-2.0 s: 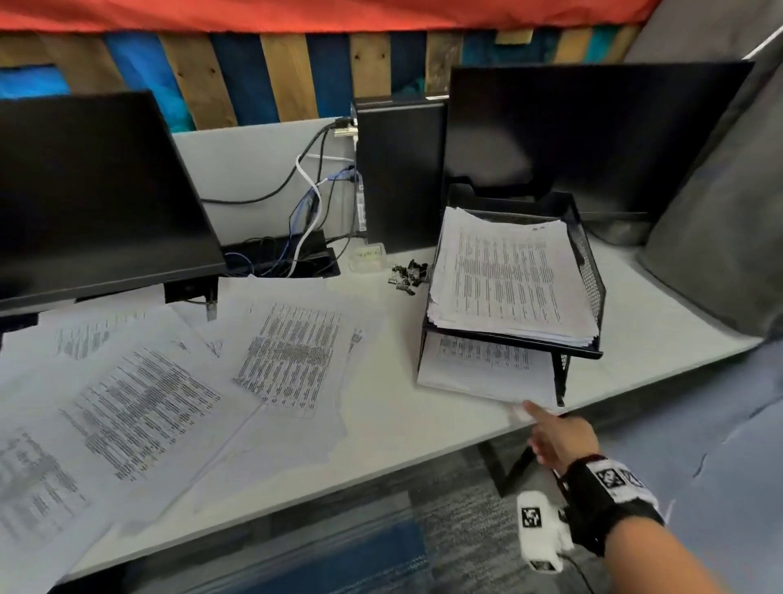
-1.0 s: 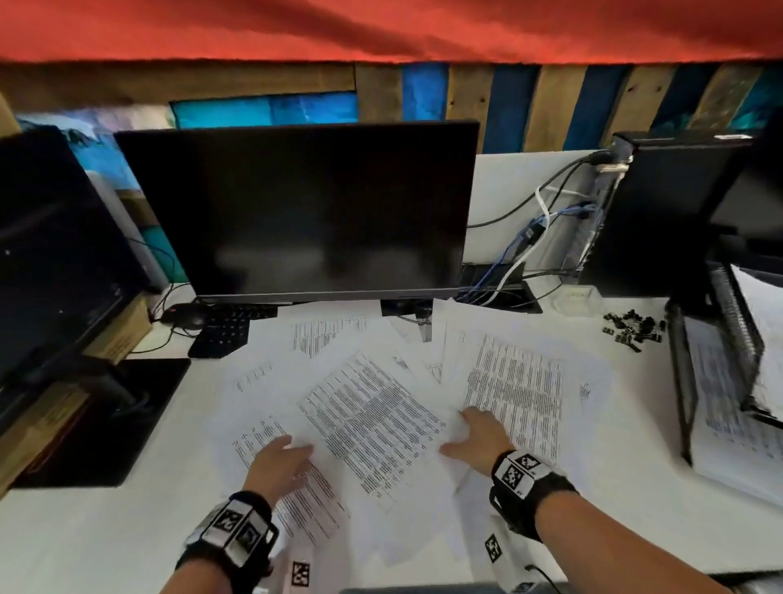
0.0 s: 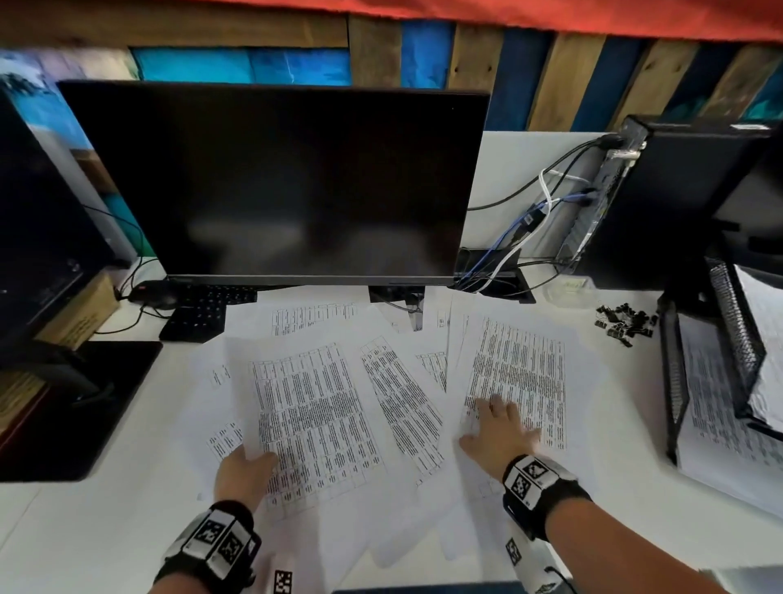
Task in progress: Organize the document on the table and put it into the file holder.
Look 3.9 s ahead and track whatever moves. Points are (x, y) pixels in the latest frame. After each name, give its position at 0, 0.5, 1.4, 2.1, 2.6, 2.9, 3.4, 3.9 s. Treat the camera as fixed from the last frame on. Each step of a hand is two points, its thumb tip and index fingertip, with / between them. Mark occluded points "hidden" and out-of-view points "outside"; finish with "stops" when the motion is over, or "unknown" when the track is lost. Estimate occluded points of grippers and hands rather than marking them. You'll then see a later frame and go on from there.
stack of printed sheets: (313, 423) (326, 415) (411, 402) (429, 424) (460, 423) (496, 373) (487, 306) (415, 416)
left hand: (270, 460)/(269, 464) (283, 450)/(282, 455) (342, 410)/(305, 400) (380, 429)/(369, 416) (362, 419)/(355, 408) (360, 442)/(342, 404) (360, 418)/(343, 391) (336, 411)/(315, 416)
right hand: (456, 437)/(476, 394) (473, 440)/(470, 400) (460, 439)/(496, 393) (489, 415)/(510, 401) (507, 408)/(504, 390) (553, 356)/(547, 337) (546, 295)/(540, 276) (458, 395)/(457, 374)

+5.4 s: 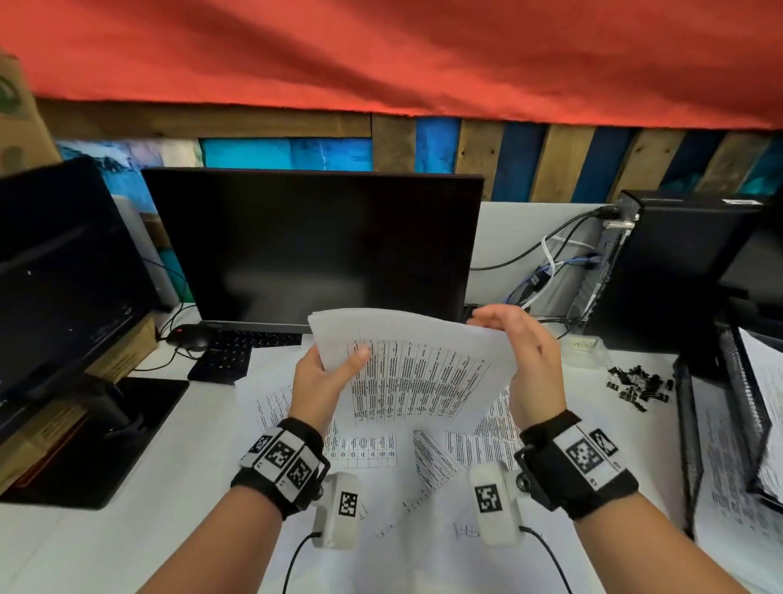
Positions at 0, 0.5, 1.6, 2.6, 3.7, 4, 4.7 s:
stack of printed sheets: (414, 377) (418, 363) (579, 446) hidden (728, 466) stops
stack of printed sheets: hidden hidden (365, 414) (365, 414) (365, 414) (370, 426) (361, 433)
left hand: (367, 350)/(361, 334) (378, 362)/(373, 349) outside unknown
right hand: (502, 305)/(475, 315) (446, 385)/(452, 371) (664, 576)/(651, 554) unknown

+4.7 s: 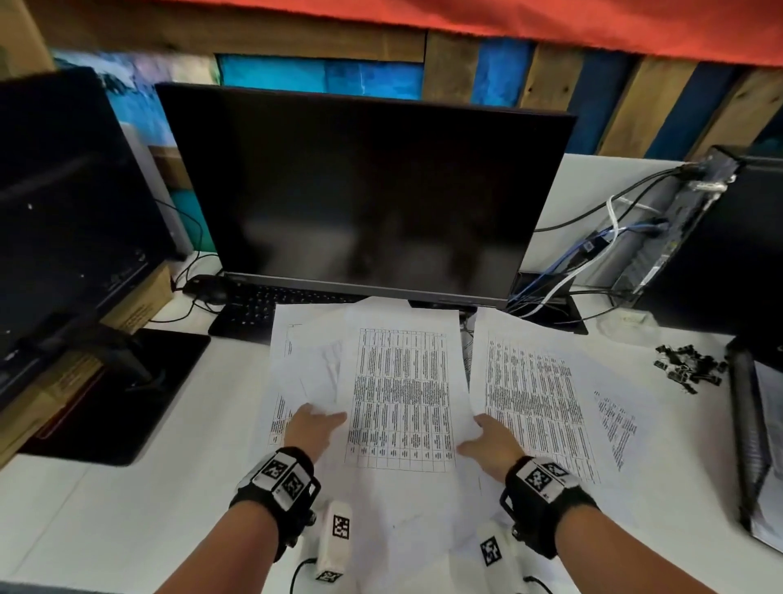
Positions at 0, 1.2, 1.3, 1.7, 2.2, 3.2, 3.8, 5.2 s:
stack of printed sheets: (399, 402) (404, 403) (404, 402) (410, 406) (441, 434) (446, 351) (462, 365) hidden
left hand: (344, 415)/(314, 408) (350, 435)/(338, 432) (348, 434)/(336, 432) (354, 438)/(346, 433) (412, 450)/(388, 442) (418, 344)/(381, 303) (419, 320)/(407, 299) unknown
right hand: (461, 448)/(474, 422) (550, 449)/(611, 427) (572, 445)/(592, 438) (595, 425)/(605, 431) (489, 469)/(509, 443) (502, 354)/(526, 330) (566, 258)/(546, 282) unknown

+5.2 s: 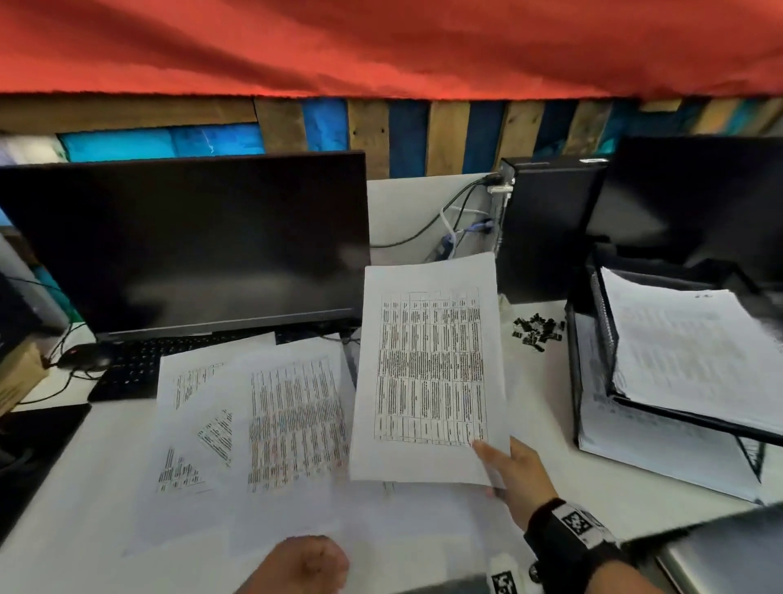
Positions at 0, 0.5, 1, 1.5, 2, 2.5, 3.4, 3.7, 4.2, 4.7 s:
stack of printed sheets: (291, 423) (291, 423) (291, 423) (291, 423) (291, 423) (318, 431) (311, 461) (309, 465) (293, 468) (322, 447)

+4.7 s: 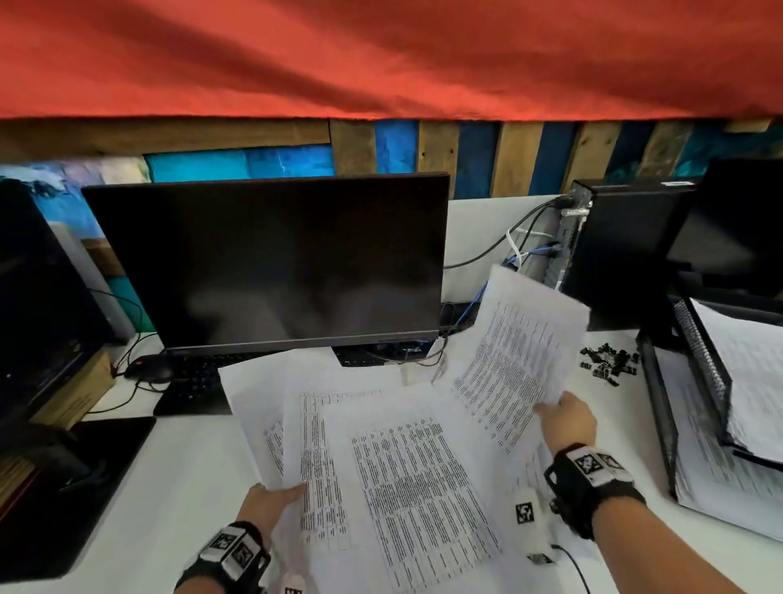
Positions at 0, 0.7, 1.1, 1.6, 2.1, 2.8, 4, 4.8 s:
stack of printed sheets: (385, 478) (390, 483) (429, 457) (401, 462) (358, 467) (368, 451) (435, 440) (449, 373)
left hand: (313, 486)/(282, 493) (317, 478)/(299, 482) (325, 473)/(294, 484) (353, 486)/(335, 497) (289, 507)/(274, 511) (314, 497)/(296, 508) (365, 508)/(358, 464) (373, 369)/(361, 331)
right hand: (543, 405)/(546, 414) (611, 384)/(637, 407) (546, 463)/(552, 468) (470, 499)/(470, 466) (497, 477)/(538, 458) (561, 417)/(548, 411) (499, 466)/(498, 460) (494, 388)/(498, 356)

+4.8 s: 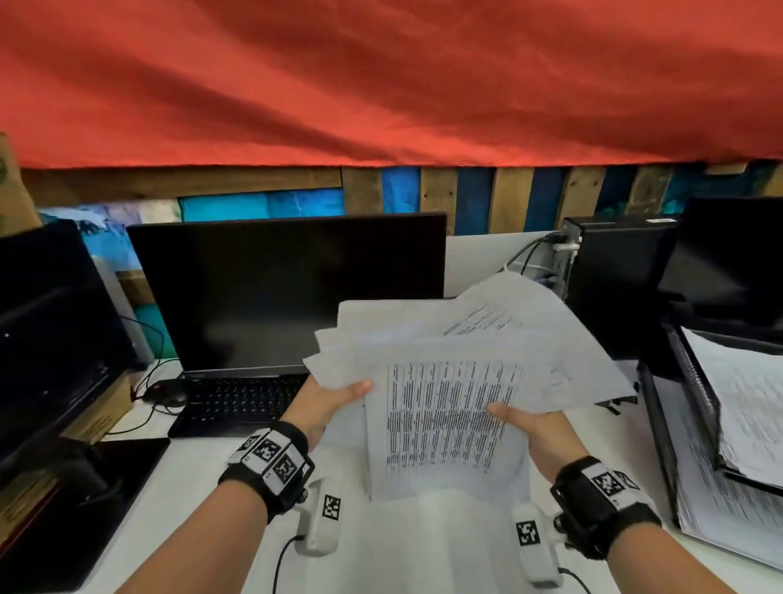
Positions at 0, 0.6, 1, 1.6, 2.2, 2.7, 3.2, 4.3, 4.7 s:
stack of printed sheets: (447, 392) (434, 399) (419, 397) (427, 387) (426, 382) (416, 384) (420, 389) hidden hidden
left hand: (375, 384)/(366, 352) (396, 374)/(384, 347) (376, 369)/(371, 356) (391, 371)/(386, 360) (394, 368)/(390, 353) (372, 335)/(365, 327) (386, 393)/(376, 374) unknown
right hand: (486, 405)/(493, 378) (472, 375)/(479, 339) (464, 391)/(468, 372) (519, 315)/(509, 307) (511, 312)/(509, 301) (448, 376)/(452, 351) (452, 369)/(459, 349) unknown

